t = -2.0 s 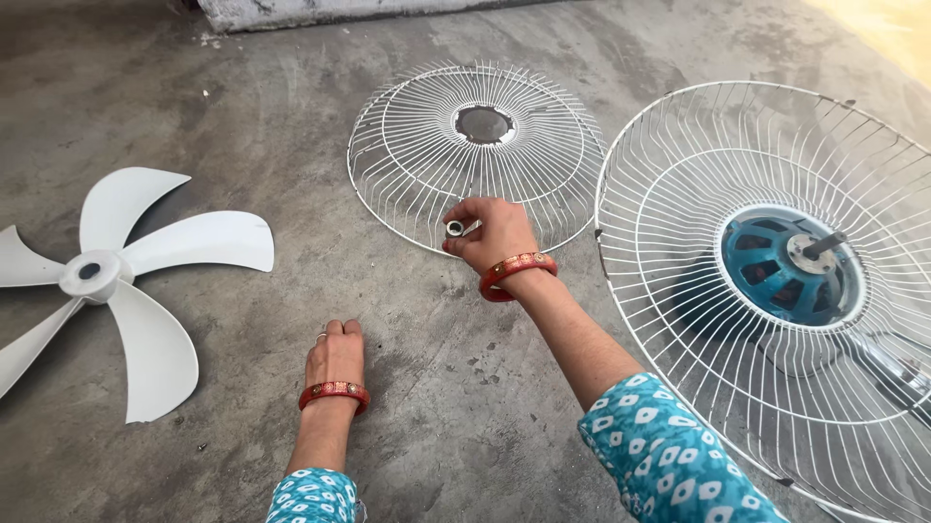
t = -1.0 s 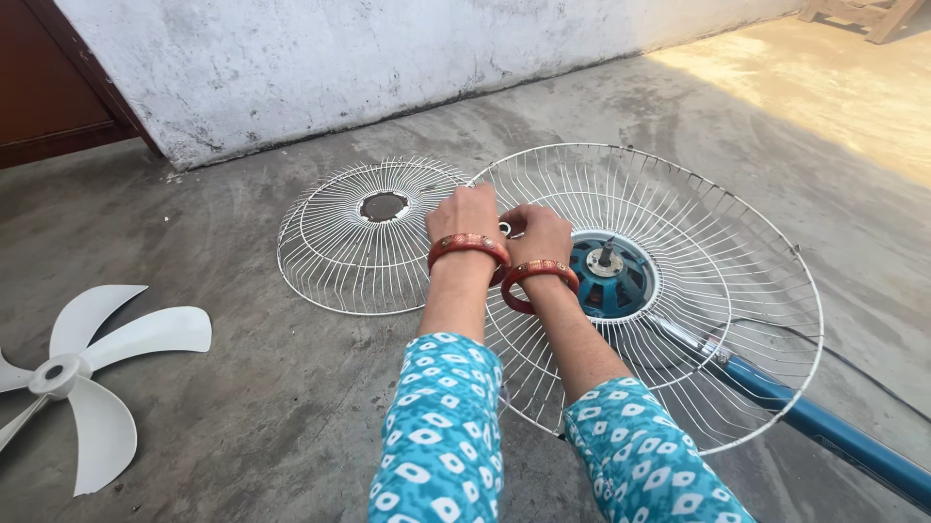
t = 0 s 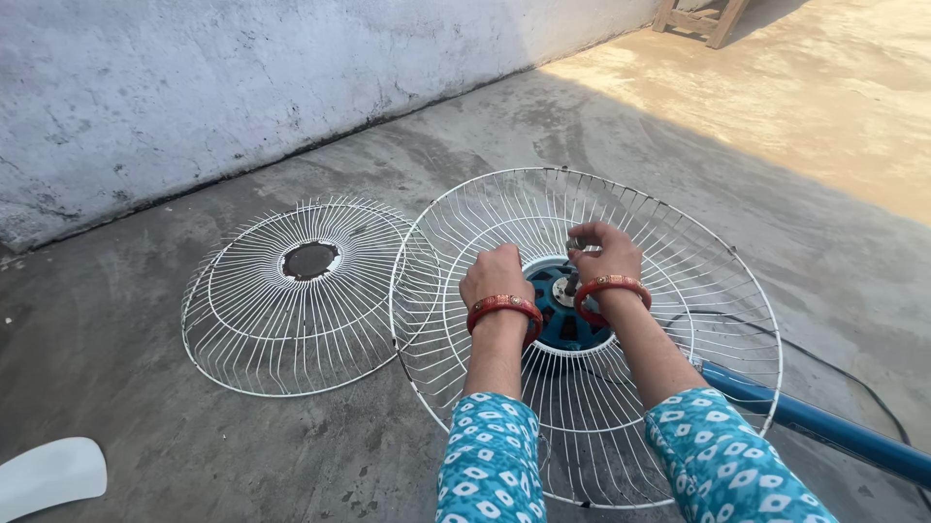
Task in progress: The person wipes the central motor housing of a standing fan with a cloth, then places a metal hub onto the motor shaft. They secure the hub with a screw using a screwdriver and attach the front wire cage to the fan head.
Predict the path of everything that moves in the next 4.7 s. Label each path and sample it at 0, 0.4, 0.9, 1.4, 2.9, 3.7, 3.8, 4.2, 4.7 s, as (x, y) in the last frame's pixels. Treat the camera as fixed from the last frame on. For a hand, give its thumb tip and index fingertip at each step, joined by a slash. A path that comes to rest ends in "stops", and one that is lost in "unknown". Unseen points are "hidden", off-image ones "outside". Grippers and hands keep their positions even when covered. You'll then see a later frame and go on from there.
small metal hub ring: (573, 244) (573, 264) (570, 272) stops
left hand: (518, 278)/(514, 267) (507, 281)/(502, 266) (502, 275)/(502, 262) (489, 274)/(493, 270) (556, 291)/(557, 290) (553, 289)/(553, 289) (554, 287)/(552, 287) (559, 289)/(545, 288) (551, 297)/(540, 285)
right hand: (573, 255)/(575, 235) (577, 272)/(563, 255) (579, 282)/(566, 265) (575, 290)/(562, 272) stops

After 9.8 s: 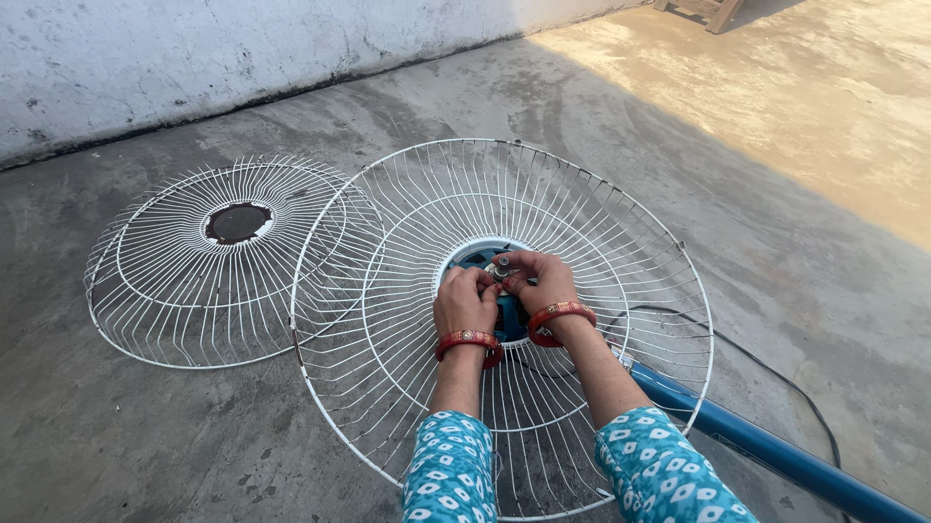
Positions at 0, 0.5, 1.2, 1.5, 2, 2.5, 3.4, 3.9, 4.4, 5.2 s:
left hand: (496, 286)/(487, 287) (504, 288)/(491, 279) (494, 281)/(489, 277) (491, 277)/(486, 270) stops

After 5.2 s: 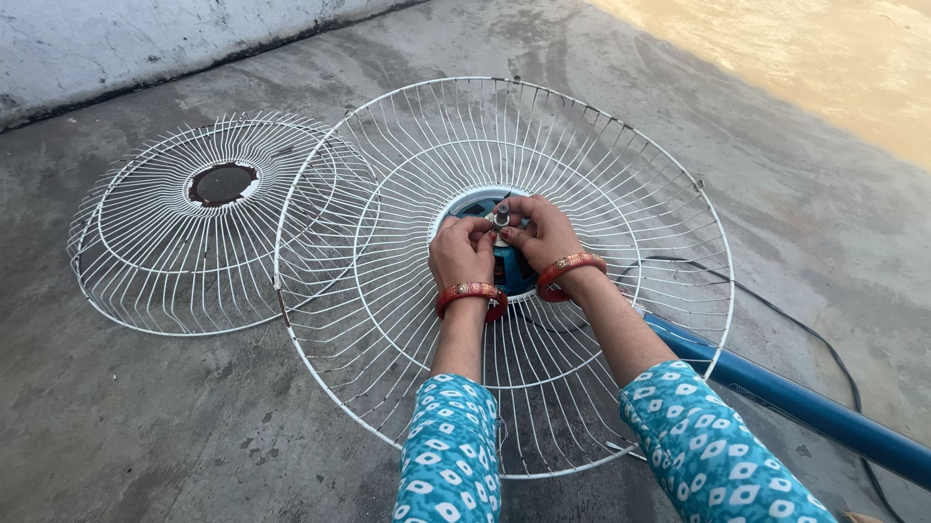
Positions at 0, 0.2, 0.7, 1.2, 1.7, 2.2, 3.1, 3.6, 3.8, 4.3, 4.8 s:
left hand: (491, 235)/(488, 230) (489, 237)/(480, 222) (489, 235)/(484, 225) (485, 242)/(478, 224) (490, 233)/(481, 229) (489, 235)/(483, 232) (488, 241)/(480, 227) (521, 248)/(508, 229) (569, 237)/(570, 220) (719, 327)/(728, 297) (717, 407)/(734, 383)
right hand: (503, 234)/(502, 210) (504, 234)/(503, 210) (504, 234)/(501, 209) (516, 234)/(508, 203) (502, 234)/(509, 209) (506, 228)/(504, 203) (512, 234)/(507, 203) (534, 236)/(525, 201) (570, 228)/(560, 207) (707, 301)/(697, 292) (722, 389)/(708, 372)

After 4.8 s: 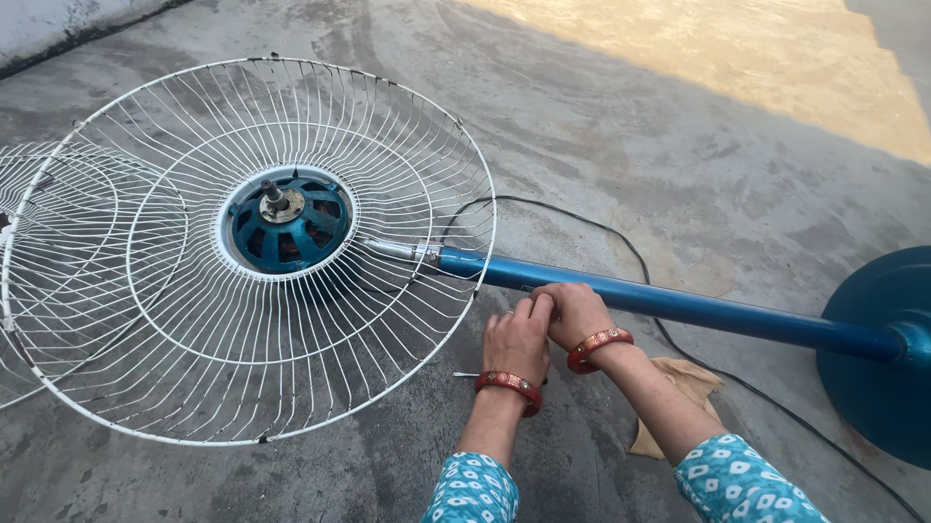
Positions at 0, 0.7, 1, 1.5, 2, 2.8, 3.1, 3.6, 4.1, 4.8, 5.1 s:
small metal hub ring: (276, 202) (276, 202) (276, 202) (276, 202) (276, 202) (276, 202) (276, 202) (276, 202) (304, 218) stops
black-handled screwdriver: (465, 375) (465, 375) (466, 373) hidden hidden (425, 224) (288, 187) (166, 231) (190, 269) (192, 277) (185, 282)
left hand: (539, 330)/(546, 305) (515, 377)/(511, 368) (511, 371)/(511, 361) (523, 350)/(525, 348) (572, 311)/(574, 288) (469, 193)/(444, 154) (349, 185)/(327, 169) (220, 234)/(202, 225) (252, 275)/(235, 256) (248, 277)/(233, 267) (243, 282)/(230, 271)
right hand: (544, 313)/(532, 302) (529, 377)/(534, 367) (530, 371)/(532, 362) (539, 364)/(538, 341) (584, 310)/(594, 301) (441, 181)/(434, 163) (355, 175)/(338, 158) (319, 258)/(323, 209) (314, 245)/(314, 199) (312, 236)/(313, 204) (313, 231)/(313, 205)

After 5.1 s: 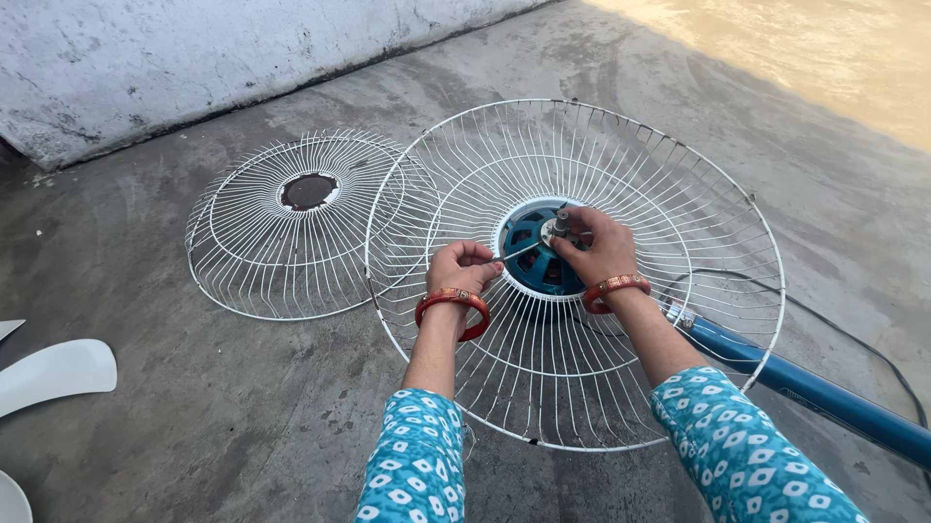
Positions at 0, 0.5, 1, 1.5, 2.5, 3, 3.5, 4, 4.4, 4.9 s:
black-handled screwdriver: (499, 260) (509, 263) (496, 265) (550, 283) (591, 208) (579, 219) (570, 226) (570, 227) (578, 216) (559, 239)
left hand: (499, 269)/(492, 258) (509, 271)/(500, 262) (497, 272)/(488, 261) (540, 251)/(529, 255) (539, 239)/(529, 233) (525, 242)/(527, 235) (527, 279)/(514, 261) (535, 278)/(516, 268) (498, 255)/(482, 246) (342, 277)/(358, 292)
right hand: (555, 240)/(562, 218) (557, 245)/(564, 214) (564, 240)/(594, 215) (575, 287)/(581, 275) (575, 227)/(591, 216) (570, 238)/(583, 226) (565, 246)/(580, 226) (565, 249)/(581, 232) (556, 227)/(563, 228) (540, 252)/(547, 247)

